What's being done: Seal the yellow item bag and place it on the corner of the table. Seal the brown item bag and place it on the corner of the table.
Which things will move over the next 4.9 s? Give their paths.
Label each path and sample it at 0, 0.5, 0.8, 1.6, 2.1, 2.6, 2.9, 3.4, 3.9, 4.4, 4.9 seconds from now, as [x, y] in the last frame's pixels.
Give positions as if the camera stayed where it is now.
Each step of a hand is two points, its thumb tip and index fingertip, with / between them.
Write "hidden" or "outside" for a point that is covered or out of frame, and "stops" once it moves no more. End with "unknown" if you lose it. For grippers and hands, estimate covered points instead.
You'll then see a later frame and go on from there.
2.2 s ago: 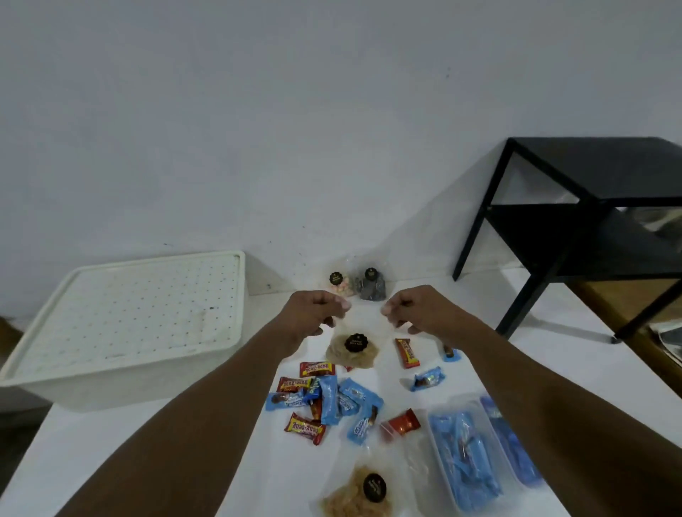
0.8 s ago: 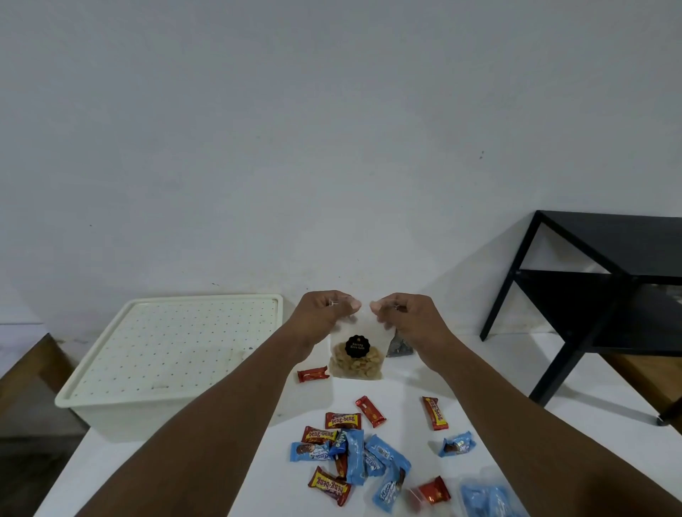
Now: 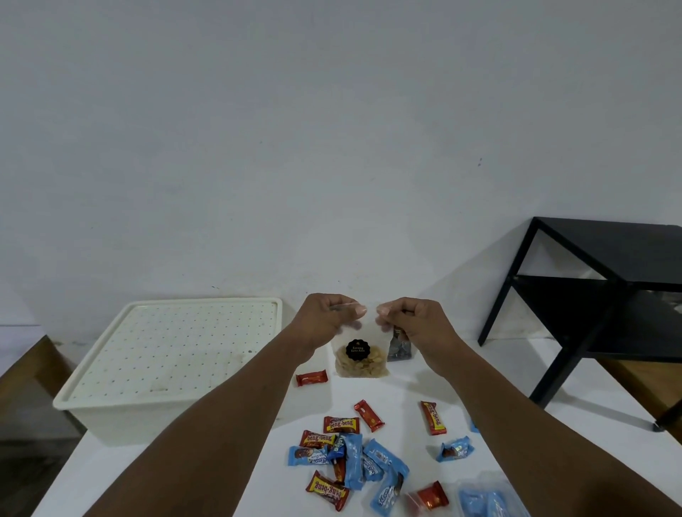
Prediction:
clear bag of yellow snacks: [360, 354] [369, 356] [366, 361] [361, 345] [351, 370] [358, 353] [360, 344] stops
clear bag of brown snacks: outside outside outside outside outside outside outside outside outside outside [387, 421]
left hand: [366, 308]/[363, 311] [361, 323]/[355, 333] [362, 319]/[362, 336] [348, 339]/[355, 328] [343, 356]/[343, 351] [349, 344]/[349, 335] [350, 340]/[348, 329] [362, 369]/[357, 362] [396, 486]/[399, 478] [410, 498]/[401, 478] [396, 375]/[388, 375]
right hand: [382, 311]/[380, 314] [378, 310]/[376, 315] [371, 307]/[374, 312] [373, 305]/[379, 301] [364, 351]/[367, 352] [366, 337]/[363, 332] [368, 332]/[362, 328] [382, 356]/[379, 357] [423, 498]/[425, 497] [433, 510]/[425, 497] [425, 381]/[425, 382]

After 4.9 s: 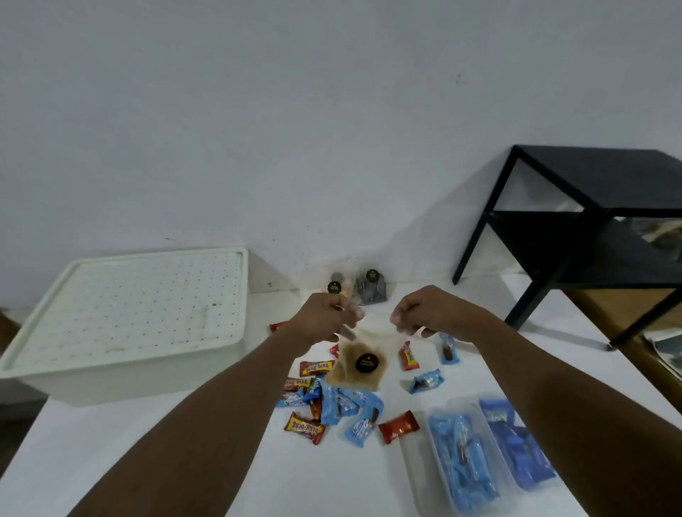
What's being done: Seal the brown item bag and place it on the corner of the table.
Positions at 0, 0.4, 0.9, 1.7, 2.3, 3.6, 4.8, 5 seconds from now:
clear bag of brown snacks: [359, 360] [340, 320] [338, 320] [343, 325] [347, 322] [351, 330] [370, 319] [379, 318]
left hand: [363, 317]/[357, 318] [333, 275]/[332, 283] [333, 275]/[331, 279] [337, 281]/[335, 286] [322, 271]/[324, 280] [338, 285]/[338, 299] [355, 312]/[357, 312] [367, 309]/[370, 300]
right hand: [394, 321]/[394, 321] [367, 283]/[371, 291] [359, 275]/[360, 282] [356, 276]/[357, 283] [353, 276]/[352, 281] [365, 277]/[361, 278] [386, 278]/[383, 268] [391, 268]/[391, 261]

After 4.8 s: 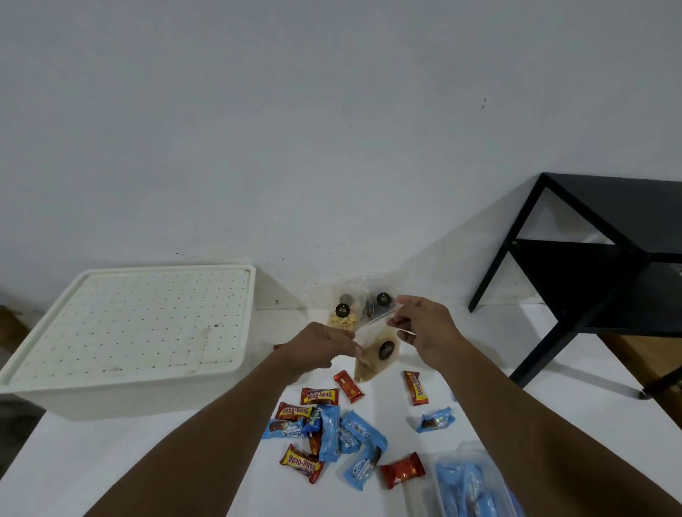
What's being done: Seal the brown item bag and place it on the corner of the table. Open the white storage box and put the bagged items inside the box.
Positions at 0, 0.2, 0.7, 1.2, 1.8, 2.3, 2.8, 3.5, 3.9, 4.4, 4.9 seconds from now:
clear bag of brown snacks: [378, 351] [388, 350] [380, 340] [376, 334] [380, 325] [375, 325] stops
white perforated box lid: [144, 323] [144, 323] [144, 323] [144, 323] [144, 323] [144, 323] [144, 323] [182, 328] [185, 312] [183, 383] [199, 499]
left hand: [361, 350]/[364, 349] [374, 344]/[378, 333] [374, 318]/[375, 312] [371, 306]/[371, 298] [354, 312]/[348, 303] [293, 313]/[285, 299] [130, 345]/[127, 333] [76, 344]/[73, 328] [57, 334]/[48, 311] [3, 459]/outside outside
right hand: [397, 313]/[394, 301] [403, 301]/[403, 293] [398, 311]/[391, 304] [392, 305]/[390, 297] [380, 295]/[376, 289] [319, 306]/[318, 297] [212, 322]/[215, 309] [200, 319]/[218, 306] [195, 311]/[214, 293] [191, 417]/[215, 386] outside

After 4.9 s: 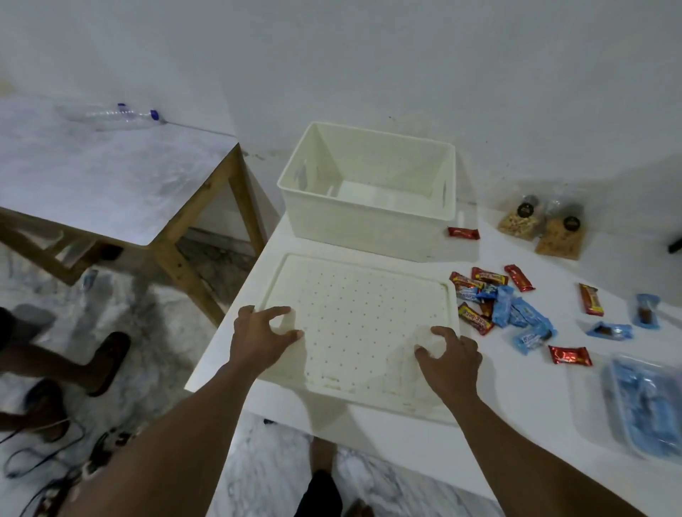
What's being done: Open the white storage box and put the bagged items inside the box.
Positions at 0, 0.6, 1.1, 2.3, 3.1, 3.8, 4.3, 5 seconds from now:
clear bag of yellow snacks: [520, 219] [520, 219] [520, 219] [525, 226] [405, 149] [383, 189] [384, 182] [381, 177]
clear bag of brown snacks: [564, 232] [564, 232] [564, 232] [565, 243] [465, 146] [409, 191] [414, 184] [415, 180]
white perforated box lid: [358, 328] [364, 354] stops
left hand: [303, 332]/[287, 309] [336, 320]/[328, 307] [493, 254]/[492, 245] [527, 231]/[535, 222] [403, 155]/[413, 143] [374, 190]/[385, 185] [377, 184]/[383, 174] [518, 192]/[516, 188]
right hand: [417, 350]/[428, 335] [417, 323]/[427, 314] [546, 259]/[550, 255] [573, 237]/[576, 228] [473, 138]/[478, 126] [422, 188]/[416, 175] [417, 163]/[423, 158] [575, 202]/[570, 198]

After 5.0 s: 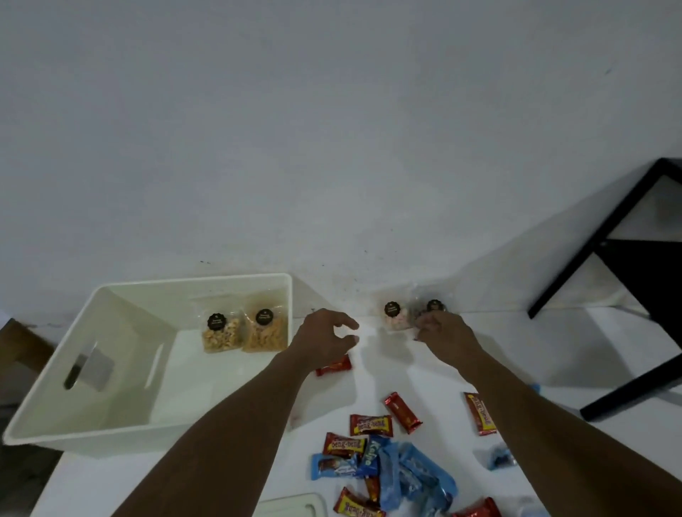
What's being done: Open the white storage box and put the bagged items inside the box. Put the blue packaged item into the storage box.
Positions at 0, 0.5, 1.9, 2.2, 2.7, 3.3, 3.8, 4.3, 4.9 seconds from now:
clear bag of pink snacks: [395, 314] [397, 315] [198, 338] [212, 354] [215, 354] [212, 347] stops
clear bag of dark snacks: [432, 309] [432, 318] [243, 324] [245, 345] [247, 354] [254, 353] stops
left hand: [358, 337]/[357, 328] [393, 329]/[393, 312] [170, 346]/[184, 333] [182, 360]/[199, 348] [198, 356]/[207, 340] [289, 367]/[297, 360] outside outside outside
right hand: [420, 331]/[416, 324] [436, 321]/[432, 310] [250, 323]/[242, 312] [256, 345]/[242, 337] [249, 345]/[253, 329] [373, 408]/[373, 402] outside outside outside

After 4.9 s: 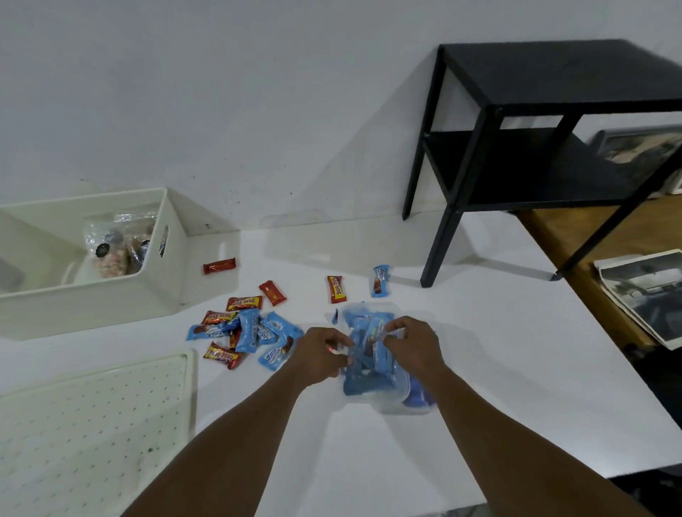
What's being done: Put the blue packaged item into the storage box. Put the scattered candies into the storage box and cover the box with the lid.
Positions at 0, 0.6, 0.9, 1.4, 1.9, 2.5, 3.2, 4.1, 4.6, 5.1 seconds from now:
clear tub of light blue packets: [370, 352] [420, 362] [405, 345] [213, 220] outside [40, 274] stops
clear tub of dark blue packets: [417, 391] [421, 404] [407, 386] [226, 264] [11, 262] [46, 305] hidden [73, 278] stops
bunch of red, yellow and blue candies: [224, 334] [224, 334] [224, 334] [224, 334] [224, 334] [224, 334] [224, 334] [238, 335] [245, 333] [148, 240]
bunch of light blue candies: [276, 337] [276, 337] [276, 337] [276, 337] [276, 337] [276, 337] [276, 337] [274, 335] [284, 319] [197, 221]
left hand: [350, 364]/[351, 349] [409, 371]/[408, 341] [395, 353]/[396, 327] [189, 233]/[193, 208] outside [12, 280]/[21, 262] [75, 239]/[87, 226] [250, 355]/[247, 315] [240, 363]/[246, 325] [142, 255]/[136, 223]
right hand: [386, 336]/[386, 331] [437, 362]/[437, 347] [421, 342]/[420, 328] [230, 213]/[227, 199] outside/[1, 194] [46, 271]/[48, 259] [137, 236]/[125, 231] [263, 351]/[268, 326] [288, 338]/[279, 313] [192, 238]/[183, 213]

